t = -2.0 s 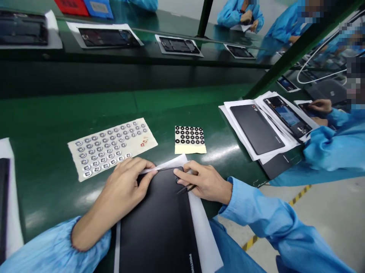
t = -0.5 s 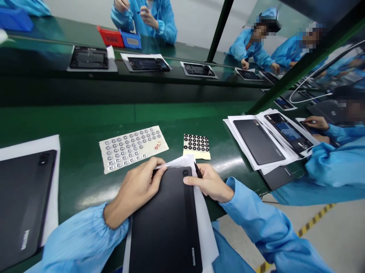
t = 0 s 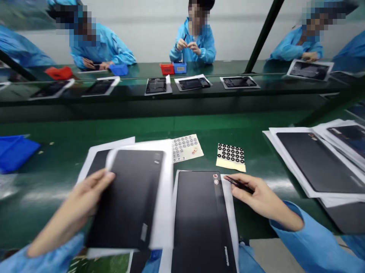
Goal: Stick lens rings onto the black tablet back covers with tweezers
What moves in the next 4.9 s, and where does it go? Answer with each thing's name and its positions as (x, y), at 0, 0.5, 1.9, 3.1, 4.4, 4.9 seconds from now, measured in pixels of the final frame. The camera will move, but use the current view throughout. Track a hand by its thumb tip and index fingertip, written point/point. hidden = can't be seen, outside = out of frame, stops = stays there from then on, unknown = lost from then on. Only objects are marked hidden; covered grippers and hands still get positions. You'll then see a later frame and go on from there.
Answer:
black tweezers: (240, 184) (225, 186) (221, 175) (238, 180) (217, 196) (183, 153)
black tablet back cover with white liner: (127, 199) (112, 176) stops
left hand: (120, 175)/(123, 176) (155, 168)/(154, 159) (214, 175)/(215, 176) (228, 158)/(222, 158) (177, 158)/(179, 151) (180, 159)/(183, 155)
right hand: (229, 187)/(224, 180) (227, 190)/(224, 184) (223, 176)/(222, 174) (241, 176)/(239, 175) (219, 187)/(217, 186) (185, 157)/(189, 157)

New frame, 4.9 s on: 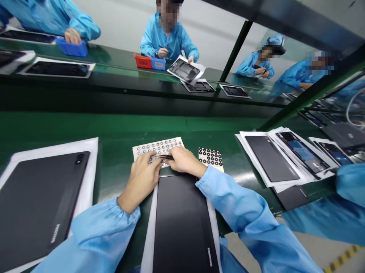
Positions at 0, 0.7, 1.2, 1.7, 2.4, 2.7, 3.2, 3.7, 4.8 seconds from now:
black tweezers: (164, 157) (171, 166) (203, 196) (205, 194) (208, 188) (205, 184) (216, 174) (216, 175) (230, 183)
black tablet back cover with white liner: (184, 227) (184, 227) (184, 227) (184, 227) (184, 227) (184, 227) (185, 226) (185, 227) (51, 206)
left hand: (160, 164)/(163, 160) (159, 163)/(163, 155) (181, 182)/(183, 174) (181, 183)/(183, 175) (180, 182)/(183, 174) (155, 185)/(156, 176) (169, 180)/(165, 171) (171, 185)/(169, 177) (99, 146)/(103, 150)
right hand: (165, 162)/(170, 161) (176, 166)/(171, 165) (207, 188)/(198, 181) (210, 186)/(198, 179) (204, 184)/(195, 180) (204, 182)/(199, 174) (210, 175)/(207, 182) (203, 179)/(205, 186) (220, 179)/(224, 192)

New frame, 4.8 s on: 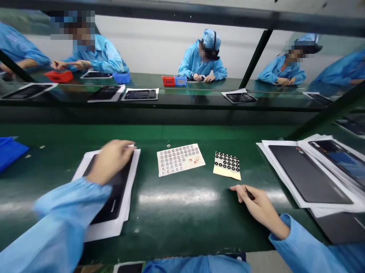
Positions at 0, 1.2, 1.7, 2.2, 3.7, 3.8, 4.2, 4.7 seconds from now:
black tweezers: (249, 193) (330, 223) hidden hidden (227, 203) (226, 205) (226, 198) (225, 195)
black tablet back cover with white liner: (109, 190) hidden hidden hidden (136, 177) stops
black tablet back cover with white liner: (308, 174) (308, 174) (306, 168) (307, 161) hidden (200, 233) stops
right hand: (238, 188)/(243, 203) (318, 218)/(319, 208) outside/(360, 192) (359, 173)/outside (234, 208)/(229, 203) (231, 208)/(228, 204) (230, 200)/(228, 200) (229, 196)/(227, 196)

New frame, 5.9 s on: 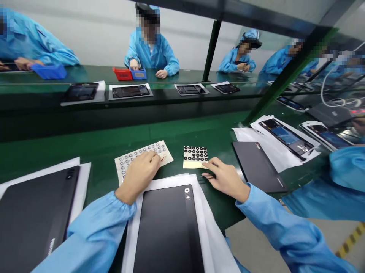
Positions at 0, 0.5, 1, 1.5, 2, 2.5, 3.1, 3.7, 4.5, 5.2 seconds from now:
black tweezers: (206, 177) (207, 175) (207, 149) (196, 218) (188, 197) (141, 159) (195, 204) (198, 207) (208, 171) (199, 187)
left hand: (160, 163)/(162, 165) (197, 160)/(193, 163) (199, 164)/(199, 155) (169, 222)/(168, 196) (148, 182)/(153, 173) (142, 169)/(146, 161) (167, 184)/(169, 177) (168, 186)/(167, 186) (164, 186)/(163, 187) (166, 184)/(166, 184)
right hand: (207, 173)/(205, 167) (207, 171)/(204, 170) (201, 145)/(203, 151) (196, 207)/(190, 200) (180, 190)/(181, 192) (150, 162)/(148, 159) (200, 198)/(189, 192) (202, 199)/(188, 191) (200, 177)/(198, 174) (184, 198)/(186, 191)

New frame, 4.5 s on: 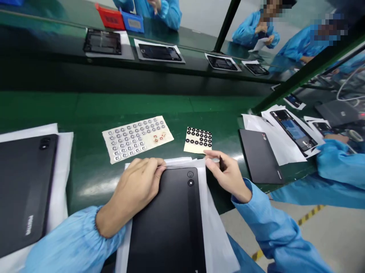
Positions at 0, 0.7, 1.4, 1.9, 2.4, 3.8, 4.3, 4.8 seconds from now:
black tweezers: (213, 159) (202, 175) (209, 165) (199, 187) (197, 178) (208, 159) (209, 156) (218, 134)
black tablet back cover with white liner: (167, 226) (167, 231) (87, 218) (15, 206) stops
right hand: (205, 164)/(201, 161) (186, 185)/(186, 177) (210, 165)/(202, 165) (202, 189)/(199, 184) (201, 180)/(199, 178) (212, 158)/(207, 156) (206, 156)/(201, 153) (209, 132)/(203, 140)

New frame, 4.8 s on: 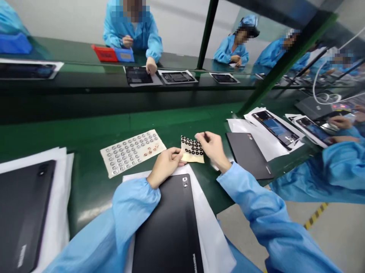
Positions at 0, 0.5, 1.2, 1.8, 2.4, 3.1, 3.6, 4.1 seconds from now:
black tweezers: (205, 138) (191, 203) (132, 158) (129, 150) (193, 189) (184, 193) (199, 182) (193, 171)
left hand: (188, 152)/(185, 153) (169, 196)/(164, 184) (133, 162)/(136, 156) (134, 164)/(134, 157) (166, 172)/(167, 167) (167, 174)/(167, 173) (167, 173)/(165, 176) (170, 171)/(169, 173)
right hand: (196, 137)/(193, 145) (188, 194)/(185, 186) (141, 159)/(138, 157) (144, 158)/(142, 158) (190, 187)/(184, 180) (185, 185)/(183, 180) (191, 180)/(189, 185) (179, 178)/(189, 183)

